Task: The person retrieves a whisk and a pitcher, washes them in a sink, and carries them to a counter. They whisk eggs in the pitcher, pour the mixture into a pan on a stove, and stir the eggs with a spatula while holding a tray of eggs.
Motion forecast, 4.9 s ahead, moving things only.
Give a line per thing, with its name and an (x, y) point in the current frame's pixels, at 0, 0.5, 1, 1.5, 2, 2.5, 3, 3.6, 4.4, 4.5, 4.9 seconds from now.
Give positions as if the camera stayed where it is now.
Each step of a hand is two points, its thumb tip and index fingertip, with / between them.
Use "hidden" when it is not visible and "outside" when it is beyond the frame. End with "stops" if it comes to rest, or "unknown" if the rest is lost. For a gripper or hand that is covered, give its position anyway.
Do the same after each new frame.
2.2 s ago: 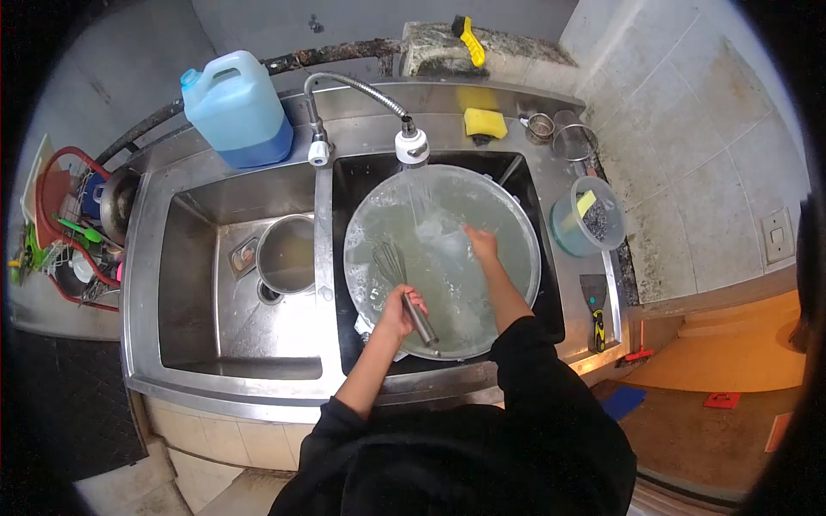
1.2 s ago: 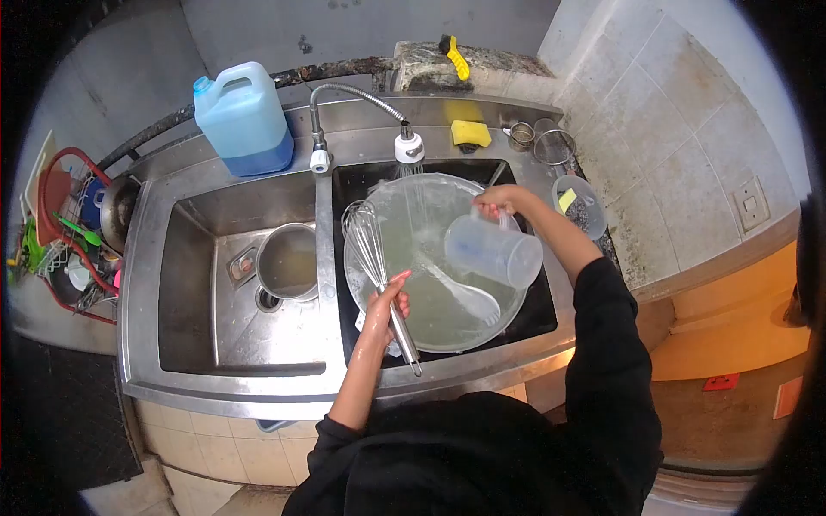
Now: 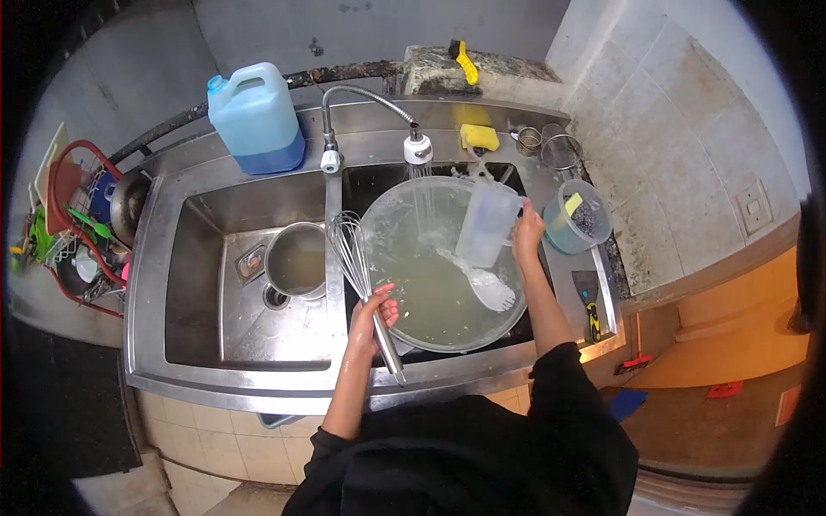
steel balloon whisk: (366, 297) (372, 294) (361, 300) (359, 298) (366, 293) (313, 311) (231, 281) (237, 301) (134, 370) (103, 431) (120, 509)
empty clear plastic pitcher: (488, 224) (492, 200) (420, 199) (432, 207) (540, 209) (347, 302) (199, 293) (183, 309) (167, 405) (157, 438) (118, 481)
left hand: (383, 294)/(390, 285) (386, 293)/(393, 284) (376, 294)/(382, 285) (375, 293)/(381, 284) (388, 289)/(390, 275) (324, 306)/(321, 286) (238, 286)/(231, 288) (232, 303)/(233, 306) (158, 408)/(155, 411) (137, 442)/(141, 436) (124, 508)/(119, 492)
right hand: (519, 196)/(514, 208) (530, 198)/(535, 209) (444, 180)/(452, 199) (468, 170)/(464, 190) (481, 204)/(484, 199) (317, 301)/(317, 290) (317, 158)/(337, 154) (324, 235)/(321, 230) (272, 424)/(266, 422) (235, 448)/(230, 443) (148, 474)/(145, 469)

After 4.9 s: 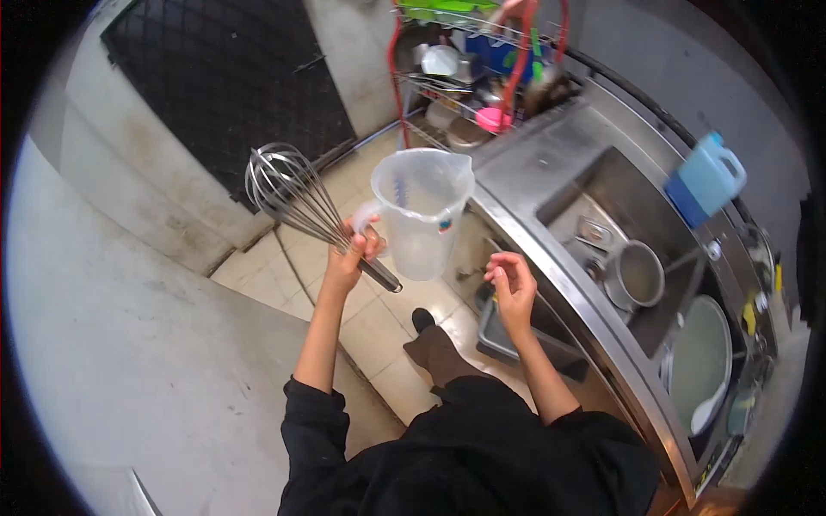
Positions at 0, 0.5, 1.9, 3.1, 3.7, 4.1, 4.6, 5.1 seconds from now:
steel balloon whisk: (325, 224) (227, 193) hidden (98, 428) (110, 490) hidden hidden hidden
empty clear plastic pitcher: (421, 213) (220, 138) hidden hidden hidden hidden hidden hidden
left hand: (354, 235)/(372, 217) (231, 178)/(229, 172) (165, 339)/(172, 343) (99, 430)/(97, 428) (109, 491)/(110, 489) unknown
right hand: (497, 268)/(495, 260) (215, 152)/(212, 162) (184, 256)/(186, 257) (113, 366)/(115, 363) (111, 452)/(112, 450) (133, 506)/(134, 503) unknown

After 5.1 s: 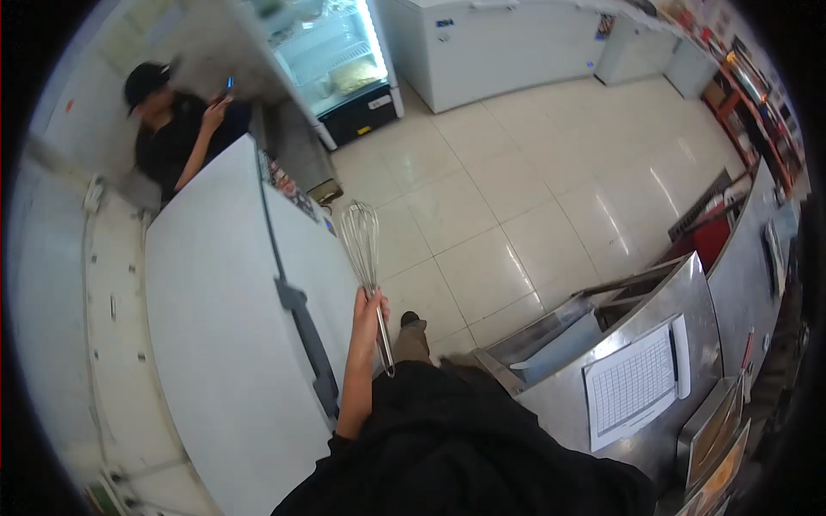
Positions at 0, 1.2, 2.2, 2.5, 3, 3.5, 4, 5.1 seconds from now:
steel balloon whisk: (372, 286) (587, 29) (698, 73) (721, 96) (746, 139) (785, 193) (798, 244) hidden
empty clear plastic pitcher: hidden (618, 153) (712, 137) (731, 152) (773, 171) (795, 229) hidden hidden
left hand: (379, 292)/(381, 292) (584, 30)/(581, 30) (699, 76)/(699, 75) (721, 97)/(720, 96) (745, 141)/(743, 138) (785, 194)/(784, 192) (798, 247)/(797, 246) unknown
right hand: (533, 372)/(529, 376) (622, 150)/(613, 148) (714, 137)/(712, 138) (731, 149)/(728, 149) (774, 170)/(772, 169) (795, 226)/(794, 225) unknown

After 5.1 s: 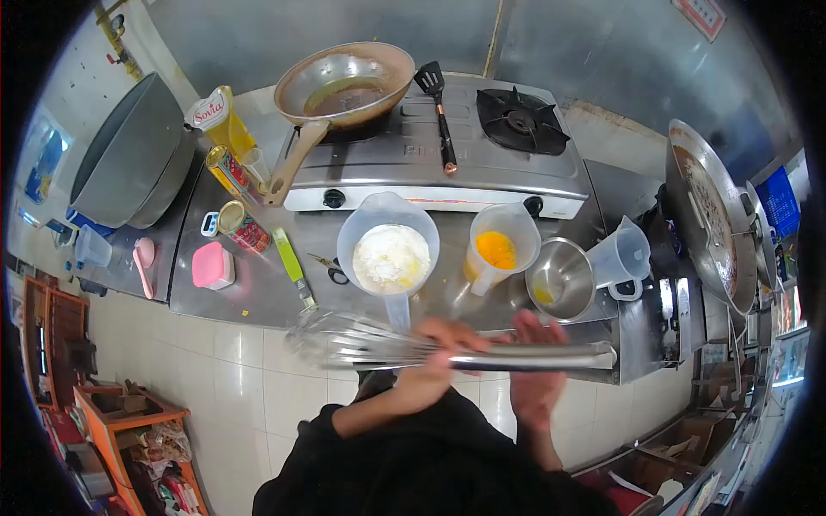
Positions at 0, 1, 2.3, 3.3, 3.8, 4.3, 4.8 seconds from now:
steel balloon whisk: (445, 353) (392, 266) (385, 295) (434, 324) (384, 309) (387, 307) (377, 302)
large plastic pitcher of egg and flour mixture: (388, 250) (388, 262) (391, 273) (396, 281) (392, 280) stops
left hand: (446, 359)/(455, 347) (357, 319)/(343, 291) (331, 308)/(322, 258) (336, 308)/(330, 265) (336, 311)/(325, 262) stops
right hand: (567, 374)/(557, 332) (374, 241)/(391, 266) (356, 293)/(368, 306) (433, 338)/(429, 346) (365, 315)/(372, 323) (367, 304)/(374, 315) (371, 303)/(356, 322)

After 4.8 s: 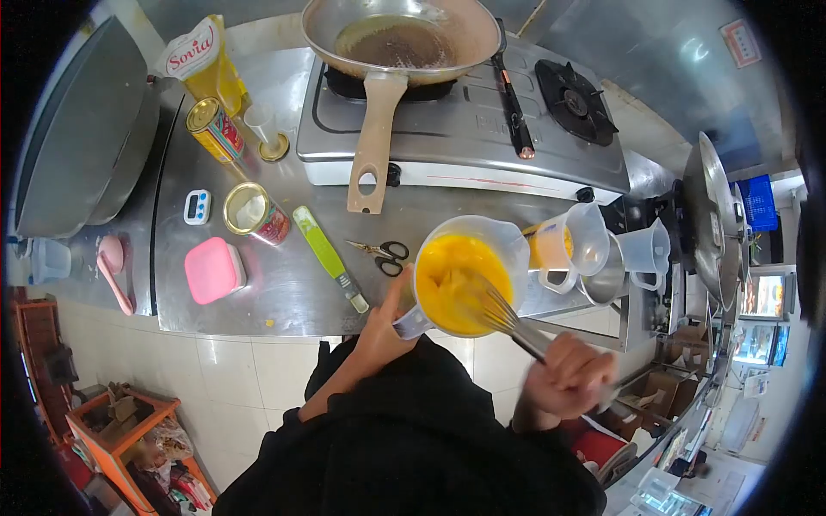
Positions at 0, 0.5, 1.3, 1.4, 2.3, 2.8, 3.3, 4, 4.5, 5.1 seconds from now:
steel balloon whisk: (523, 335) (485, 318) (504, 316) (485, 318) (478, 322) (473, 311) (482, 304) (519, 318) (538, 314) (544, 327)
black slotted spatula with copper-trimmed handle: (510, 95) (510, 95) (510, 95) (510, 95) (525, 86) stops
right hand: (595, 373)/(570, 389) (507, 331)/(514, 348) (522, 334)/(528, 340) (493, 346)/(500, 345) (543, 128)/(548, 117) (465, 334)/(472, 326) (510, 338)/(517, 345) (577, 361)/(561, 362) (596, 347)/(578, 339) (555, 331)/(548, 323)

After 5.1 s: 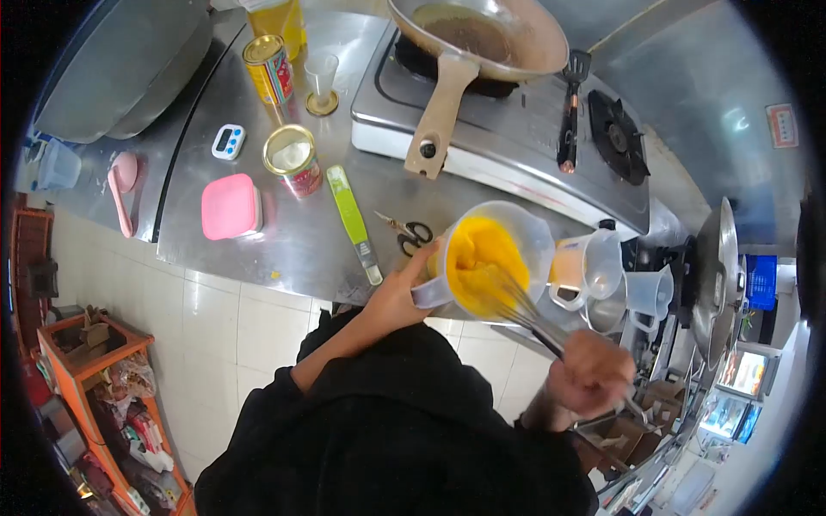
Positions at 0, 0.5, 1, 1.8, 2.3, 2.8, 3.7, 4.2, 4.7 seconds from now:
steel balloon whisk: (549, 338) (520, 307) (521, 309) (518, 305) (516, 310) (554, 319) (559, 329) (531, 317) (515, 299)
right hand: (565, 341)/(559, 333) (549, 333)/(546, 341) (547, 344)/(547, 345) (595, 367)/(584, 363) (592, 339)/(579, 337) (602, 332)/(592, 349) (587, 341)/(571, 347) (564, 341)/(560, 351) (609, 348)/(596, 355)

